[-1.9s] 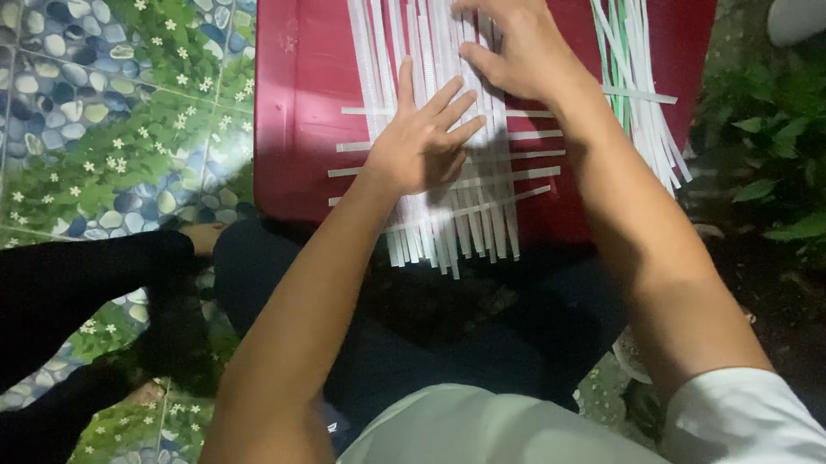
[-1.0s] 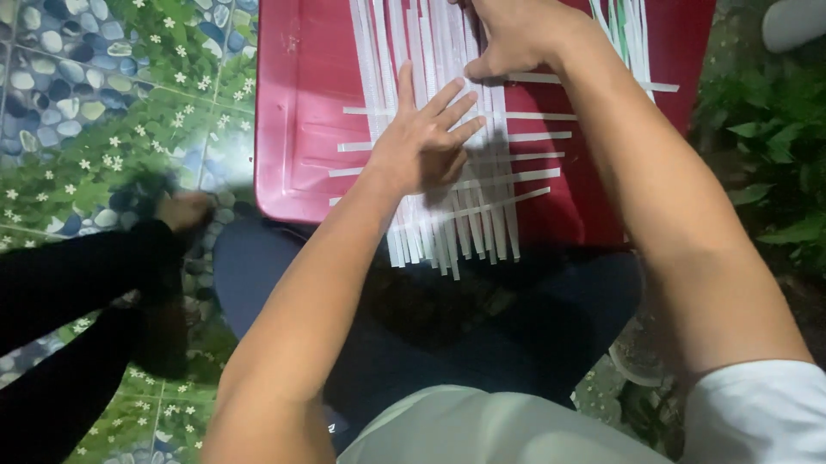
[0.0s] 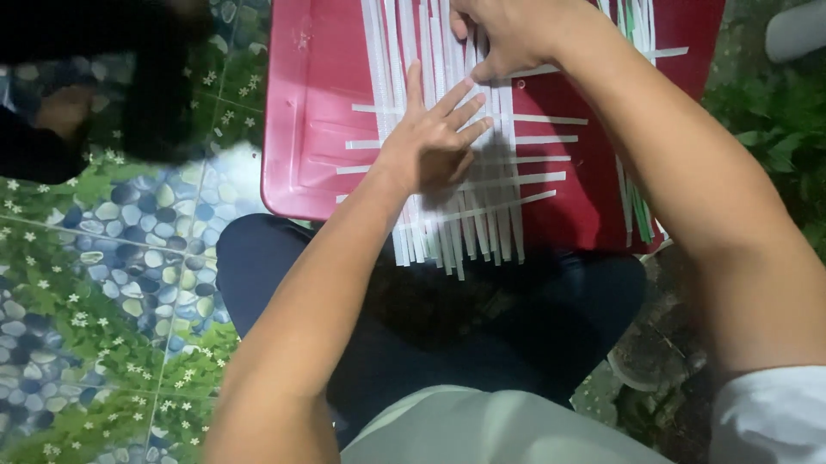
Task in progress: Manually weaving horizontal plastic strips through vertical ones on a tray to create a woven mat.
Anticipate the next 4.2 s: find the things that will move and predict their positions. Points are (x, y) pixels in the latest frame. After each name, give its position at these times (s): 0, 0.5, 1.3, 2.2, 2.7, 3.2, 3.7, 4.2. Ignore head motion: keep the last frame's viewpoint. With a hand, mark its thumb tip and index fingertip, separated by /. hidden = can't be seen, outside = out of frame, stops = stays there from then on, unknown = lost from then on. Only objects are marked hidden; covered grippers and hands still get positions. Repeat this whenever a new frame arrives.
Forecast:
white plastic weaving strip: (581, 64) (581, 71) (585, 57) hidden hidden (583, 46) (573, 49) (577, 53)
left hand: (468, 160)/(493, 122) (469, 158)/(496, 121) (465, 156)/(494, 120) (465, 159)/(494, 120) (471, 156)/(493, 120) (473, 157)/(495, 120) (467, 135)/(499, 118) (472, 134)/(498, 119)
right hand: (476, 78)/(473, 35) (481, 73)/(470, 52) (465, 72)/(460, 17) unknown

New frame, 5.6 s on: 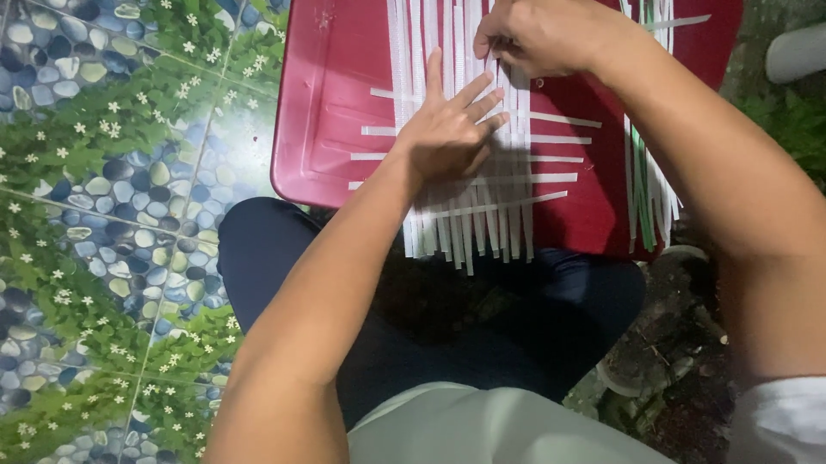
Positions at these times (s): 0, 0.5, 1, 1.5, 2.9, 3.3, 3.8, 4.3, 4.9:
white plastic weaving strip: (604, 36) (599, 37) (605, 29) (595, 26) (594, 87) stops
left hand: (492, 151)/(508, 117) (490, 151)/(509, 115) (492, 147)/(509, 116) (492, 146)/(511, 115) (497, 107)/(498, 117) (489, 122)/(486, 123) (493, 130)/(502, 113) (493, 102)/(471, 128) (491, 121)/(482, 118)
right hand: (497, 53)/(484, 48) (493, 42)/(483, 35) (495, 53)/(477, 20) unknown

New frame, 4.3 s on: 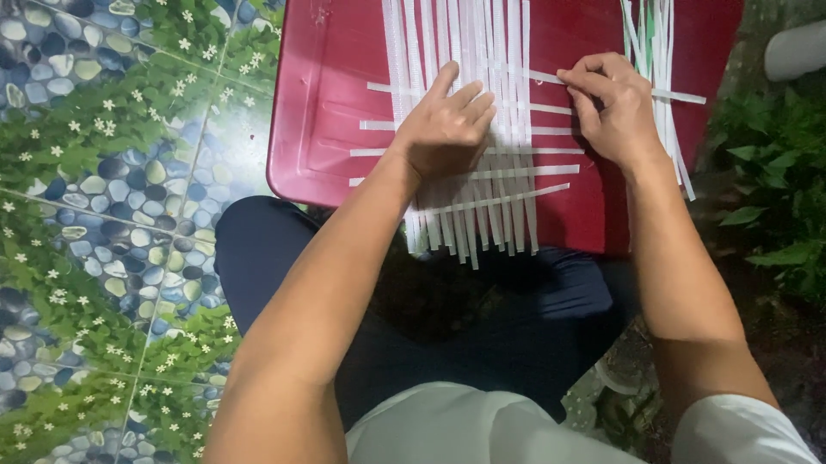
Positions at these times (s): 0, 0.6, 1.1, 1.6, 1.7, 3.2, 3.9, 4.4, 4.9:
white plastic weaving strip: (598, 84) (599, 80) (597, 77) (589, 78) (591, 79) (573, 77) (573, 77) (580, 76) (582, 75)
left hand: (492, 100)/(470, 126) (491, 119)/(482, 116) (498, 116)/(487, 114) (492, 123)/(492, 114) (490, 130)/(493, 111) (489, 123)/(493, 108) (498, 127)/(491, 109) (492, 142)/(496, 102) (487, 135)/(495, 106)
right hand: (573, 84)/(561, 75) (572, 81)/(560, 72) (569, 78)/(556, 71) (569, 79)/(557, 70) (571, 79)/(559, 69) (465, 36)/(496, 16) (478, 53)/(485, 30) (474, 57)/(486, 34) unknown

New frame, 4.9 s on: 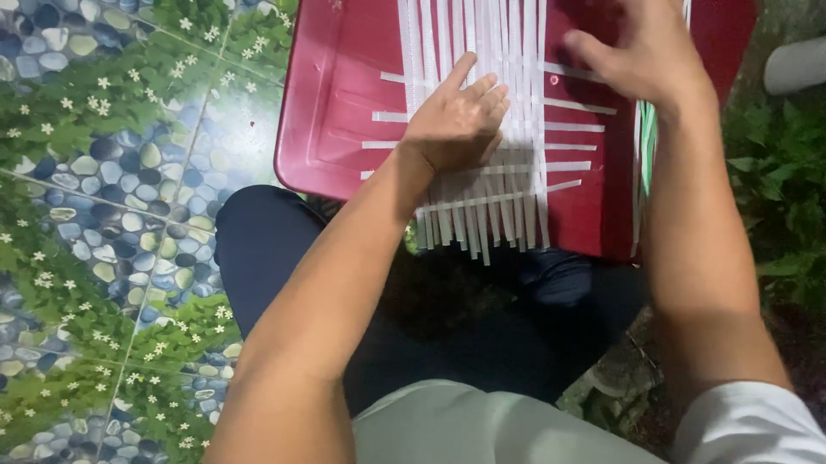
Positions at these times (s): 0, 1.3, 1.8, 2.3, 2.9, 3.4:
white plastic weaving strip: (600, 77) (597, 66) (592, 68) (598, 57) (590, 75) (590, 49)
left hand: (500, 133)/(509, 104) (500, 136)/(510, 100) (496, 117)/(507, 101) (495, 104)/(501, 102) (502, 125)/(504, 100) (502, 125)/(508, 95)

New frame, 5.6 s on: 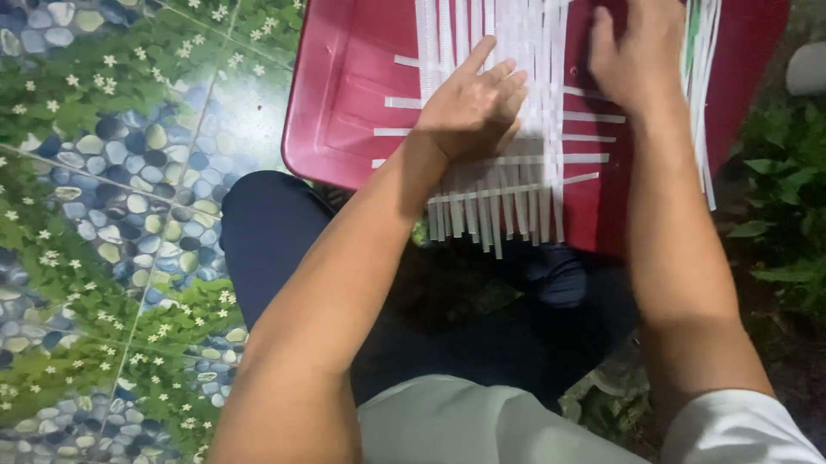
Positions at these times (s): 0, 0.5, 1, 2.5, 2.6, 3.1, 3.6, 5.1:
white plastic weaving strip: hidden (616, 20) (611, 49) (615, 64) (617, 64) (614, 64) (612, 65) (602, 62)
left hand: (523, 128)/(524, 90) (513, 119)/(524, 90) (518, 127)/(524, 92) (515, 113)/(489, 30) (502, 144)/(477, 67) (516, 144)/(489, 85) (530, 140)/(502, 80) (518, 146)/(508, 76)
right hand: (603, 7)/outside (589, 20)/(579, 13) (589, 50)/(575, 41) (588, 69)/(574, 55) (592, 69)/(575, 56) (591, 69)/(573, 55) (590, 67)/(573, 54) (579, 62)/(586, 47)

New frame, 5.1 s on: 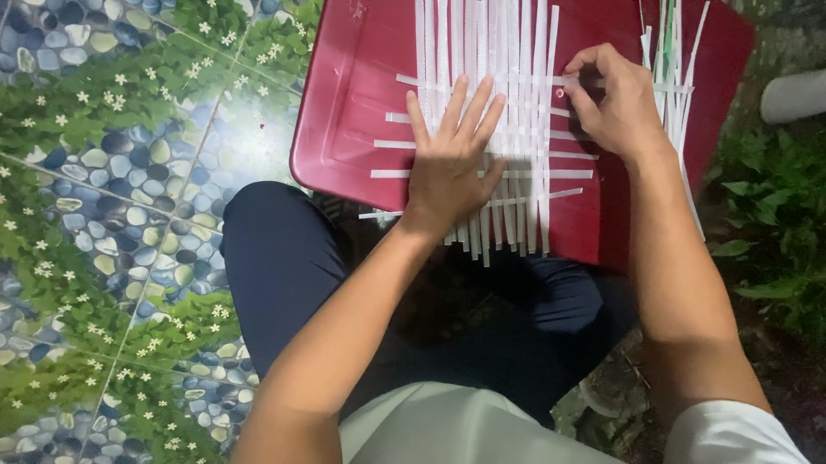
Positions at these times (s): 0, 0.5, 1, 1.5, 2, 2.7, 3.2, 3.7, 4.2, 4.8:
left hand: (512, 159)/(503, 94) (508, 154)/(503, 91) (488, 158)/(503, 92) (504, 158)/(500, 91) (507, 151)/(501, 91) (481, 142)/(477, 89) stops
right hand: (568, 84)/(574, 70) (568, 84)/(568, 66) (492, 37)/outside (501, 32)/(500, 2) (498, 25)/(494, 8) (494, 76)/(500, 25) (495, 60)/(501, 35) (499, 86)/(480, 47) (494, 79)/(491, 60) (495, 74)/(494, 59)

